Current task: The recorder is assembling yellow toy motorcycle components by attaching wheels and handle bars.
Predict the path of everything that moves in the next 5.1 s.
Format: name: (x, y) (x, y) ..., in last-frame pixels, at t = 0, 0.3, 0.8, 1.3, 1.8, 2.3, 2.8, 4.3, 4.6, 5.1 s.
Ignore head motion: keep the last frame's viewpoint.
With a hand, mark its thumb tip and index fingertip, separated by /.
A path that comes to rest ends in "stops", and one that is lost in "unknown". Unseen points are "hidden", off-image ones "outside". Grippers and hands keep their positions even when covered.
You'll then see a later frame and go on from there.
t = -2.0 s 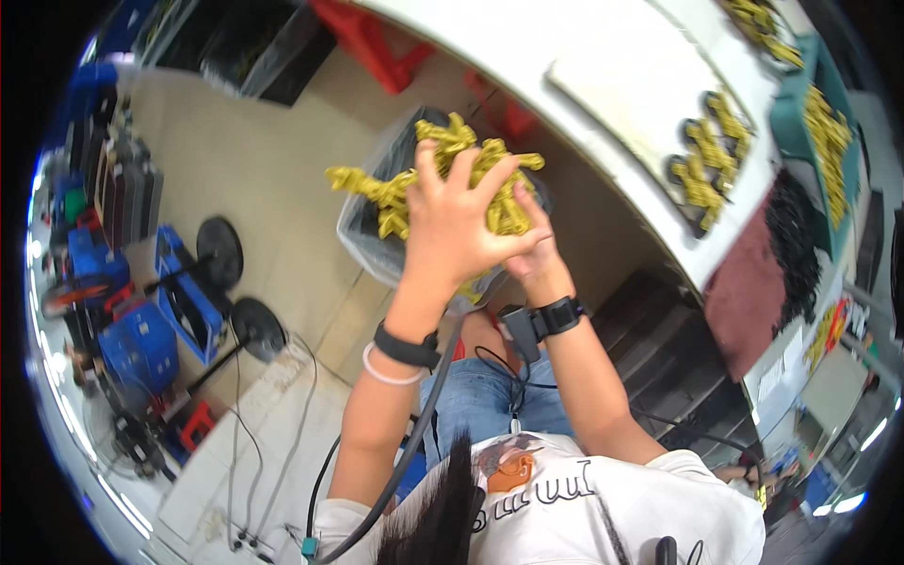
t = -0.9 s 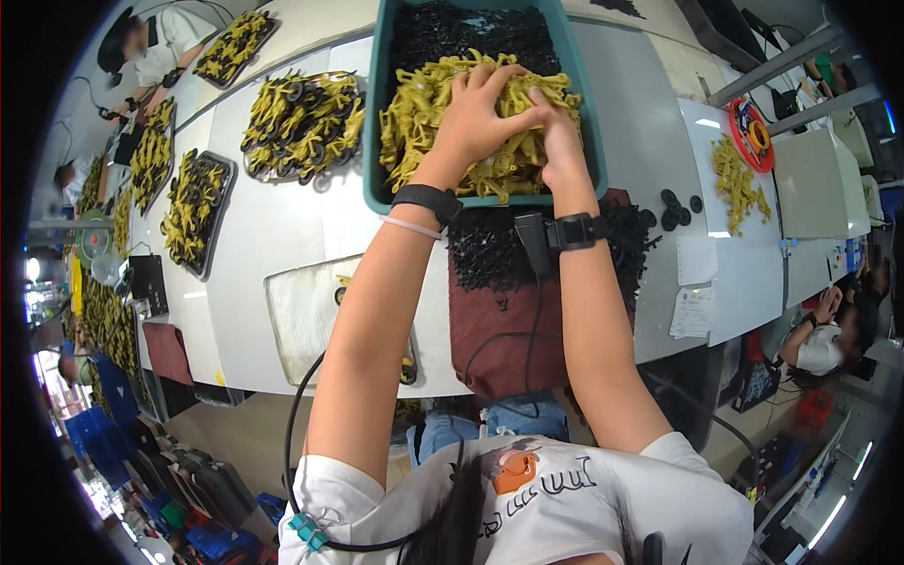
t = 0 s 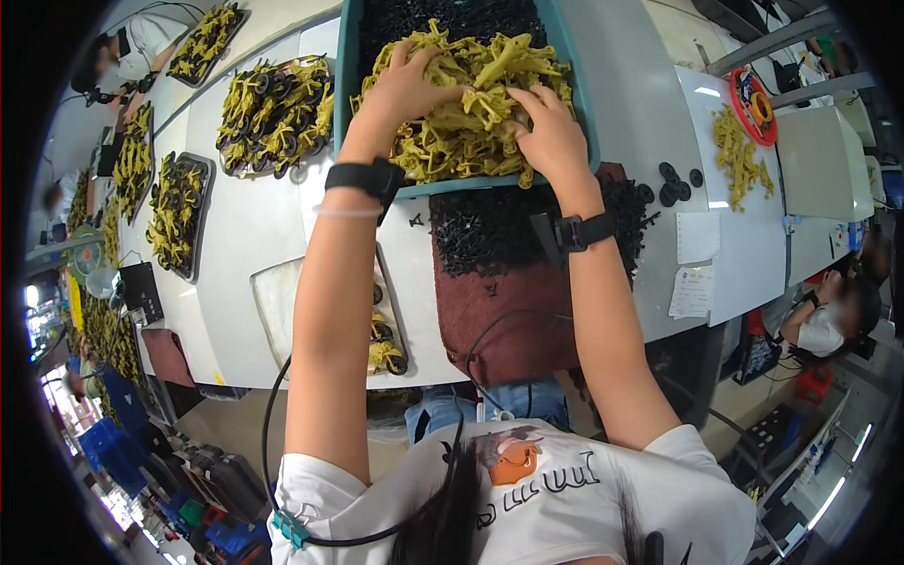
left hand: (466, 96)/(432, 52) (434, 128)/(395, 88) (457, 161)/(435, 112) (455, 359)/(455, 350) (460, 357)/(452, 345) (460, 356)/(453, 345) (462, 355)/(452, 343) (387, 396)/(386, 391) (420, 392)/(417, 390) (395, 369)/(385, 374)
right hand: (512, 126)/(513, 93) (490, 162)/(487, 108) (495, 155)/(507, 98) (527, 170)/(539, 142) (529, 167)/(551, 150) (532, 162)/(547, 156) (524, 157)/(546, 131) (372, 473)/(356, 457) (371, 431)/(367, 420) (411, 359)/(401, 346)

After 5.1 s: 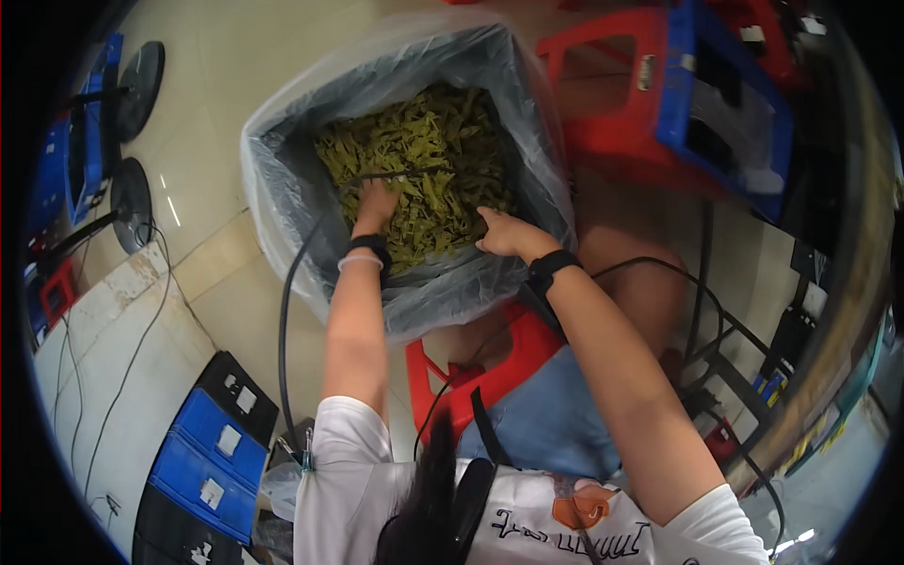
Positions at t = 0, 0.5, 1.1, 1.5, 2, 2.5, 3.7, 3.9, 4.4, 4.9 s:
bunch of yellow motorcycle bodies: hidden hidden (453, 219) (458, 223) (416, 230) (407, 275) (702, 483) hidden hidden (845, 415)
left hand: (400, 186)/(378, 164) (445, 158)/(414, 135) (442, 195)/(418, 182) (444, 190)/(425, 182) (395, 188)/(383, 183) (399, 217)/(396, 210) (800, 473)/(829, 354) unknown
right hand: (476, 242)/(482, 209) (453, 165)/(478, 152) (447, 190)/(459, 178) (462, 180)/(451, 189) (414, 181)/(399, 198) (429, 224)/(399, 234) (787, 432)/(763, 404) unknown

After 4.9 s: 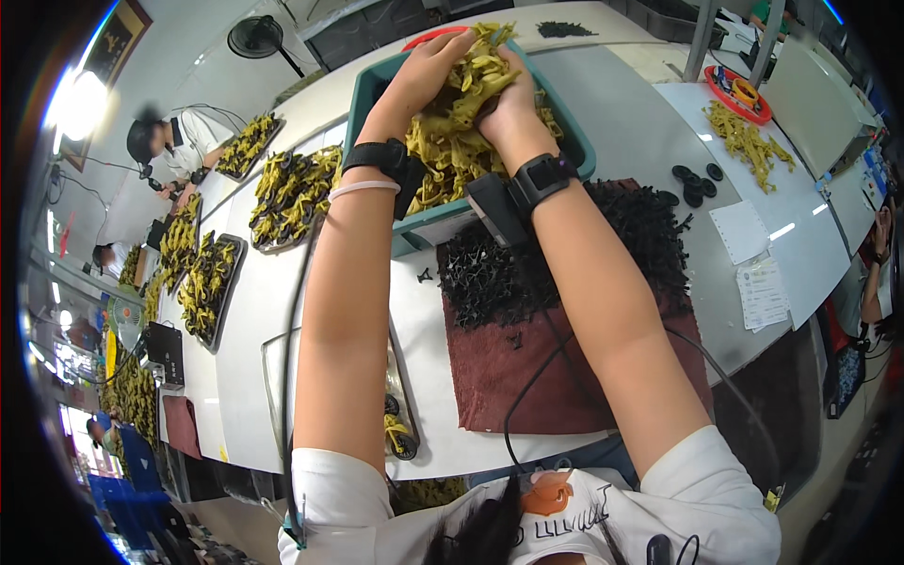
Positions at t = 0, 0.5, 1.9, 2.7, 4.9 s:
bunch of yellow motorcycle bodies: (466, 92) (444, 115) hidden hidden hidden
left hand: (466, 36)/(474, 35) (412, 91)/(399, 85) (361, 290)/(323, 279) (414, 148)/(381, 121) (364, 512)/(369, 509)
right hand: (504, 47)/(471, 45) (460, 75)/(476, 67) (439, 152)/(428, 103) (467, 173)/(447, 140) unknown

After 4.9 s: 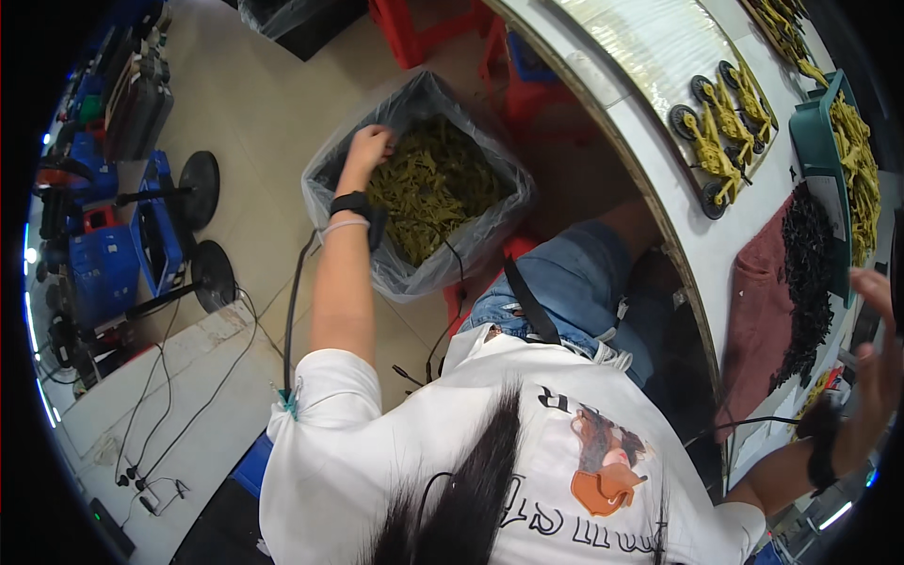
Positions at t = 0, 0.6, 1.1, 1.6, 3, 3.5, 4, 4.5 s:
left hand: (384, 129)/(389, 132) (336, 102)/(328, 94) (383, 237)/(379, 233) (469, 220)/(465, 220) (518, 233)/(510, 229) (522, 233)/(515, 228) (521, 239)/(513, 233) (510, 237)/(505, 233)

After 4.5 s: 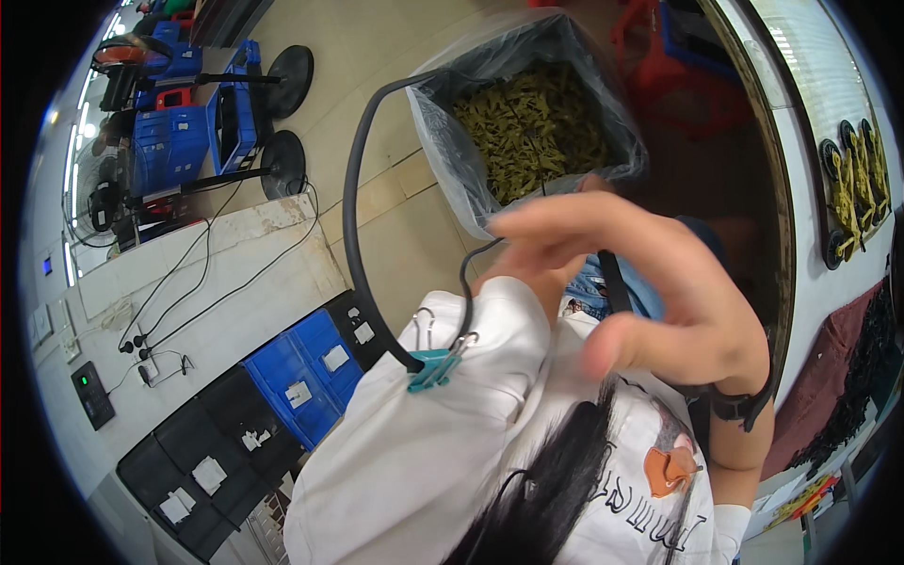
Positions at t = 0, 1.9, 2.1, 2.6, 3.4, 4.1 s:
left hand: (600, 206)/(595, 201) (439, 244)/(435, 248) (482, 135)/(484, 137) unknown
right hand: (558, 393)/(513, 239) (693, 363)/(696, 345) (690, 372)/(694, 353) (730, 491)/(747, 463) (753, 509)/(770, 496) (809, 417)/(833, 420)

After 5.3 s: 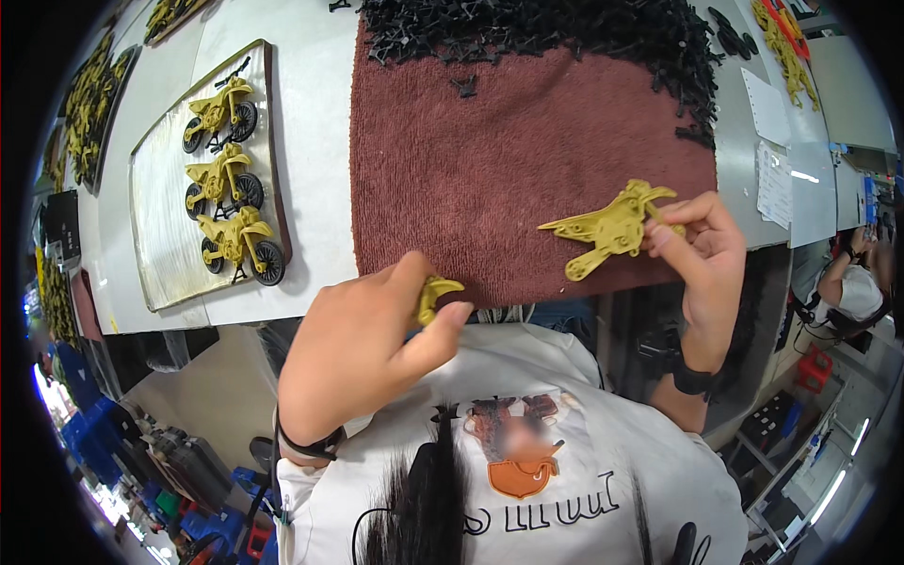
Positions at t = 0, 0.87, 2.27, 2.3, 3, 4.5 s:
yellow motorcycle body half: (435, 294) (406, 190) stops
yellow motorcycle body half: (610, 229) (422, 256) (366, 258) stops
yellow motorcycle body half: hidden hidden (563, 277) (541, 289) (408, 364) (587, 166)
yellow motorcycle body half: hidden hidden (592, 273) (572, 285) (633, 311) (557, 258)
left hand: (454, 320)/(418, 294) (379, 206)/(369, 170) (580, 435)/(565, 236) (559, 469)/(556, 279) (435, 418)/(454, 329) (509, 287)/(536, 239)
right hand: (654, 232)/(671, 219) (460, 320)/(491, 290) (574, 386)/(622, 296) (554, 398)/(579, 340) (678, 307)/(691, 275) (632, 165)/(620, 146)

